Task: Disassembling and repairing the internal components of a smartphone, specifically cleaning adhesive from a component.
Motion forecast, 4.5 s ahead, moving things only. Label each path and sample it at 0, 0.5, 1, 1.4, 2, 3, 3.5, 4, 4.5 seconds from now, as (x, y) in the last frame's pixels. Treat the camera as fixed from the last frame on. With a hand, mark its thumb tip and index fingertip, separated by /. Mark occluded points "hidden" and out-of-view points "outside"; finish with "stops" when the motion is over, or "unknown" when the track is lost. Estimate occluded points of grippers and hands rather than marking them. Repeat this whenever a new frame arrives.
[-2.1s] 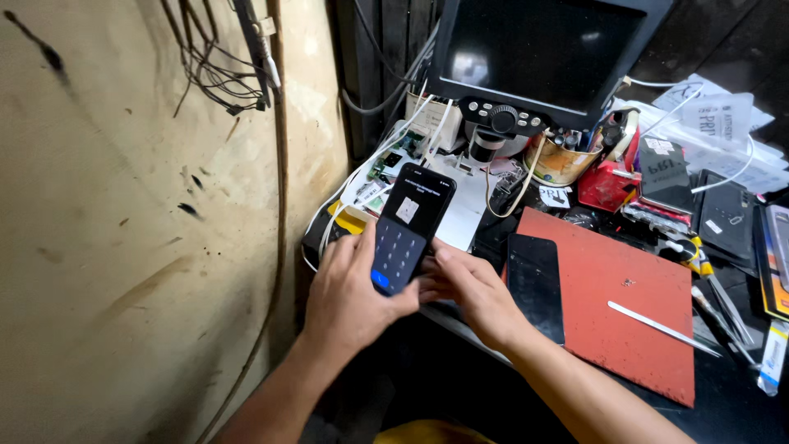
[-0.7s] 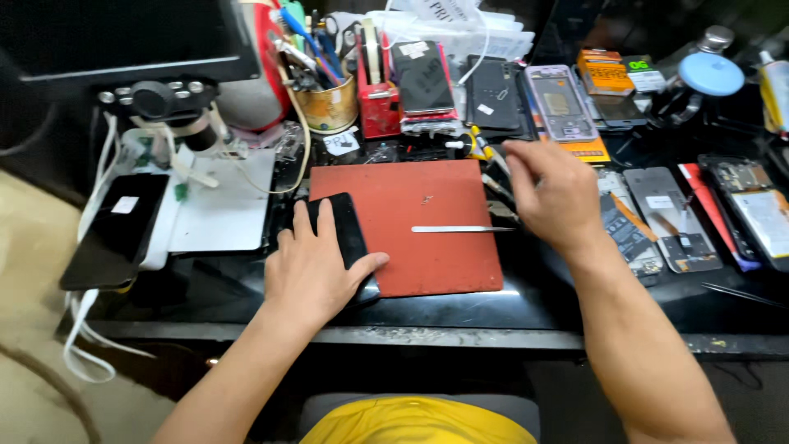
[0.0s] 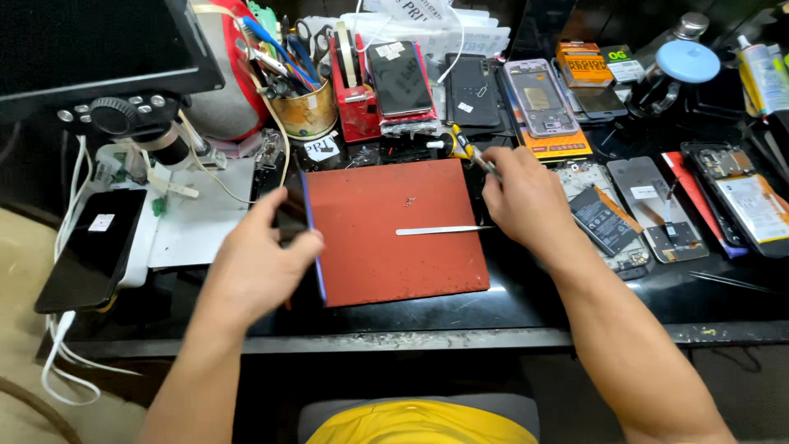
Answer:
purple phone with exposed internals: (311, 239) (317, 151) (308, 151) (309, 154) (305, 157) (341, 156) stops
black-handled scraper knife: (491, 170) (448, 193) (426, 204) (433, 198) (433, 198) (416, 166) (412, 183) stops
left hand: (318, 243)/(285, 197) (303, 134)/(309, 117) (294, 146)/(295, 134) (296, 148)/(299, 137) (300, 147)/(301, 134) (362, 159)/(371, 148) (371, 172)/(380, 166) (364, 174)/(372, 179) (369, 171)/(378, 172)
right hand: (489, 181)/(486, 158) (445, 201)/(437, 184) (436, 210)/(422, 204) (435, 203)/(428, 195) (436, 203)/(426, 195) (416, 166)/(405, 153) (416, 188)/(410, 177) stops

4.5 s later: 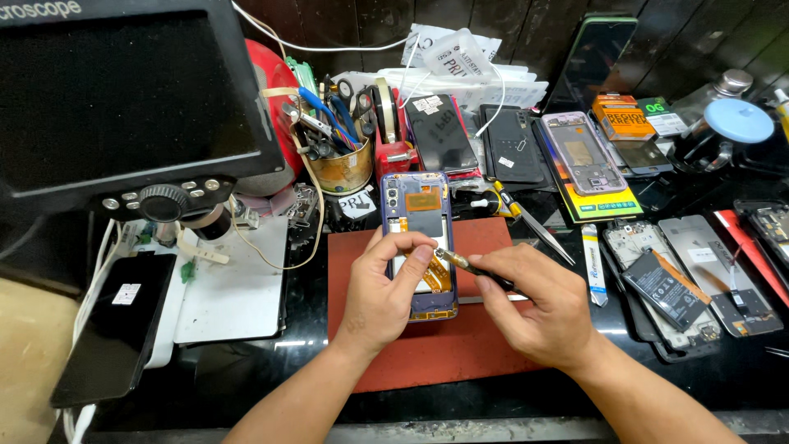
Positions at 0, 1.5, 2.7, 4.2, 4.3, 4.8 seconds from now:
purple phone with exposed internals: (418, 247) (386, 211) (401, 213) (413, 242) (423, 248) (421, 249)
black-handled scraper knife: (473, 268) (453, 281) (454, 286) (475, 262) stops
left hand: (426, 248)/(435, 247) (387, 252)/(383, 193) (408, 265)/(407, 197) (425, 252)/(433, 241) (433, 257)/(439, 250) (431, 254)/(435, 254)
right hand: (482, 277)/(475, 264) (459, 288)/(454, 280) (441, 294)/(435, 260) (495, 262)/(483, 251) (495, 259)/(482, 249) (478, 263)/(470, 249)

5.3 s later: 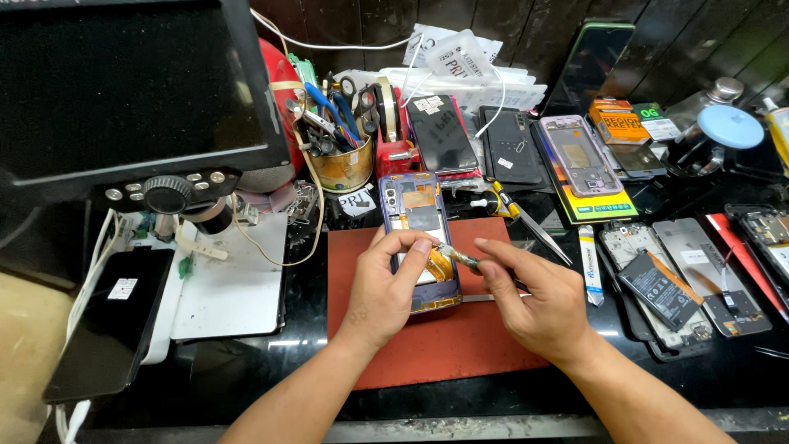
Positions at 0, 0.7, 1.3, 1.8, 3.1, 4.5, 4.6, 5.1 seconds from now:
purple phone with exposed internals: (419, 242) (400, 226) (395, 213) (403, 206) (425, 246) stops
black-handled scraper knife: (472, 263) (469, 264) (448, 287) (444, 286) (475, 259) (465, 265) stops
left hand: (427, 243)/(437, 242) (397, 237)/(397, 191) (386, 240)/(389, 187) (400, 249)/(405, 193) (428, 247)/(436, 246) (421, 244)/(428, 255) stops
right hand: (487, 261)/(479, 246) (475, 270)/(473, 253) (449, 295)/(444, 278) (456, 290)/(444, 260) (483, 265)/(473, 252) (472, 277)/(463, 256) stops

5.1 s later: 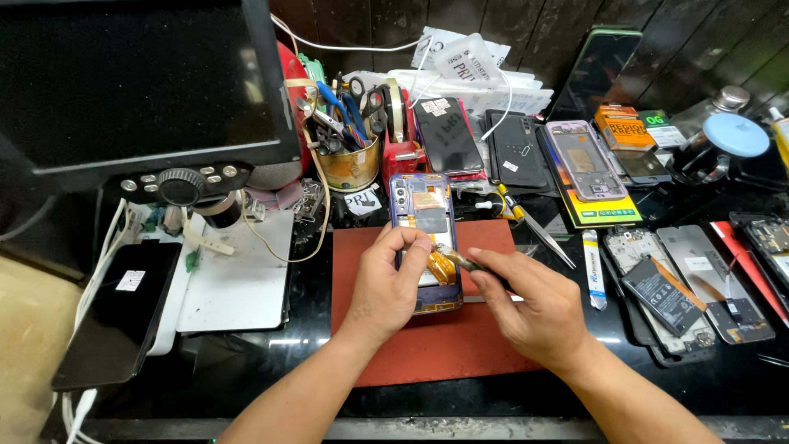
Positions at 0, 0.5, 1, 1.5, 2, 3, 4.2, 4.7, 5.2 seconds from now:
purple phone with exposed internals: (425, 243) (426, 243) (425, 244) (427, 244) (429, 244) (418, 235) (396, 207) (393, 209) (399, 222)
black-handled scraper knife: (472, 265) (473, 265) (471, 268) (470, 269) (475, 268) (477, 267) (439, 290) (441, 292) (499, 247)
left hand: (424, 241)/(432, 253) (428, 242)/(434, 252) (426, 244)/(431, 257) (425, 243)/(432, 254) (430, 239)/(439, 253) (413, 236)/(431, 215) (391, 242)/(397, 184) (389, 242)/(393, 179) (375, 214)/(342, 177)
right hand: (479, 276)/(474, 255) (475, 276)/(476, 255) (472, 279)/(472, 261) (471, 279)/(470, 264) (477, 275)/(477, 263) (482, 274)/(477, 259) (453, 299)/(441, 265) (437, 300)/(429, 270) (498, 250)/(494, 236)

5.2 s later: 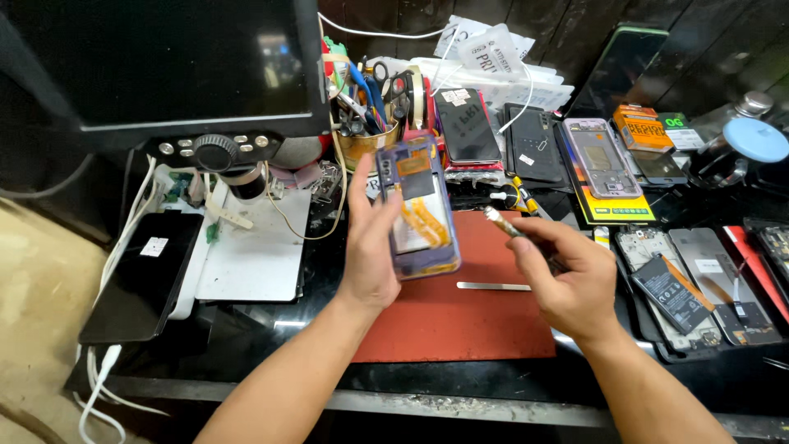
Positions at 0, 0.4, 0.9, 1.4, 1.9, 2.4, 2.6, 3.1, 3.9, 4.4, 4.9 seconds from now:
purple phone with exposed internals: (418, 207) (375, 212) (436, 220) (455, 236) (452, 234) (447, 233) (447, 231) (446, 231) (410, 185) (427, 186) (437, 196)
black-handled scraper knife: (517, 236) (514, 239) (518, 242) (506, 246) (500, 246) (504, 249) (503, 249) (503, 250) (489, 256) (481, 256) (480, 263)
left hand: (396, 196)/(365, 160) (341, 174)/(415, 187) (441, 218)/(383, 162) (466, 238)/(468, 230) (460, 235)/(461, 233) (457, 232)/(460, 231) (455, 230)/(461, 229) (458, 232)/(463, 228) (415, 221)/(403, 161) (438, 234)/(430, 171) (441, 237)/(442, 178)
right hand: (515, 238)/(513, 225) (519, 242)/(514, 231) (522, 248)/(517, 234) (501, 251)/(499, 235) (494, 253)/(493, 235) (503, 252)/(496, 238) (499, 255)/(494, 241) (504, 256)/(496, 243) (486, 258)/(478, 249) (484, 264)/(474, 254) (487, 262)/(478, 240)

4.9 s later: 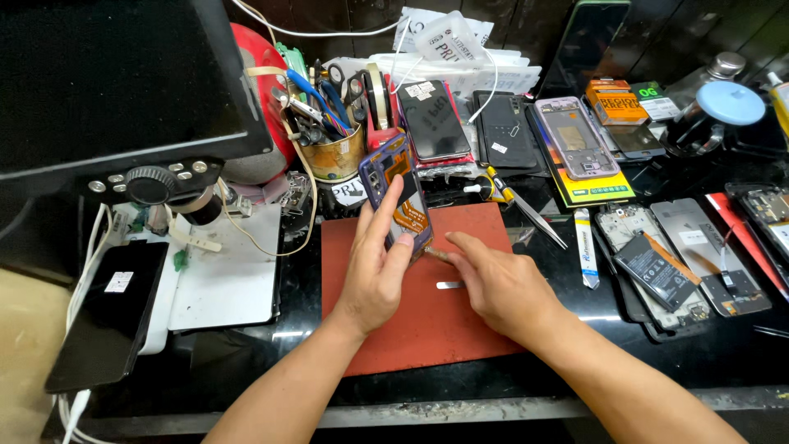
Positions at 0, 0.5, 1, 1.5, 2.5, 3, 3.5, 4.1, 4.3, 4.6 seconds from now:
purple phone with exposed internals: (396, 199) (396, 200) (397, 200) (383, 200) (420, 229) (418, 227) (411, 222) stops
black-handled scraper knife: (452, 260) (454, 262) (453, 262) (457, 254) (462, 244) (460, 244) (467, 244) stops
left hand: (405, 240)/(399, 179) (407, 240)/(401, 179) (408, 241)/(403, 180) (393, 229)/(382, 176) (424, 233)/(427, 235) (415, 230)/(421, 243) (414, 227)/(423, 227) (424, 229)/(430, 225) (426, 229)/(432, 225) (410, 225)/(428, 215)
right hand: (459, 259)/(449, 237) (446, 273)/(441, 240) (447, 269)/(439, 250) (455, 256)/(446, 244) (468, 249)/(458, 233) (474, 248)/(460, 235) (466, 250)/(458, 234) (470, 255)/(464, 244) stops

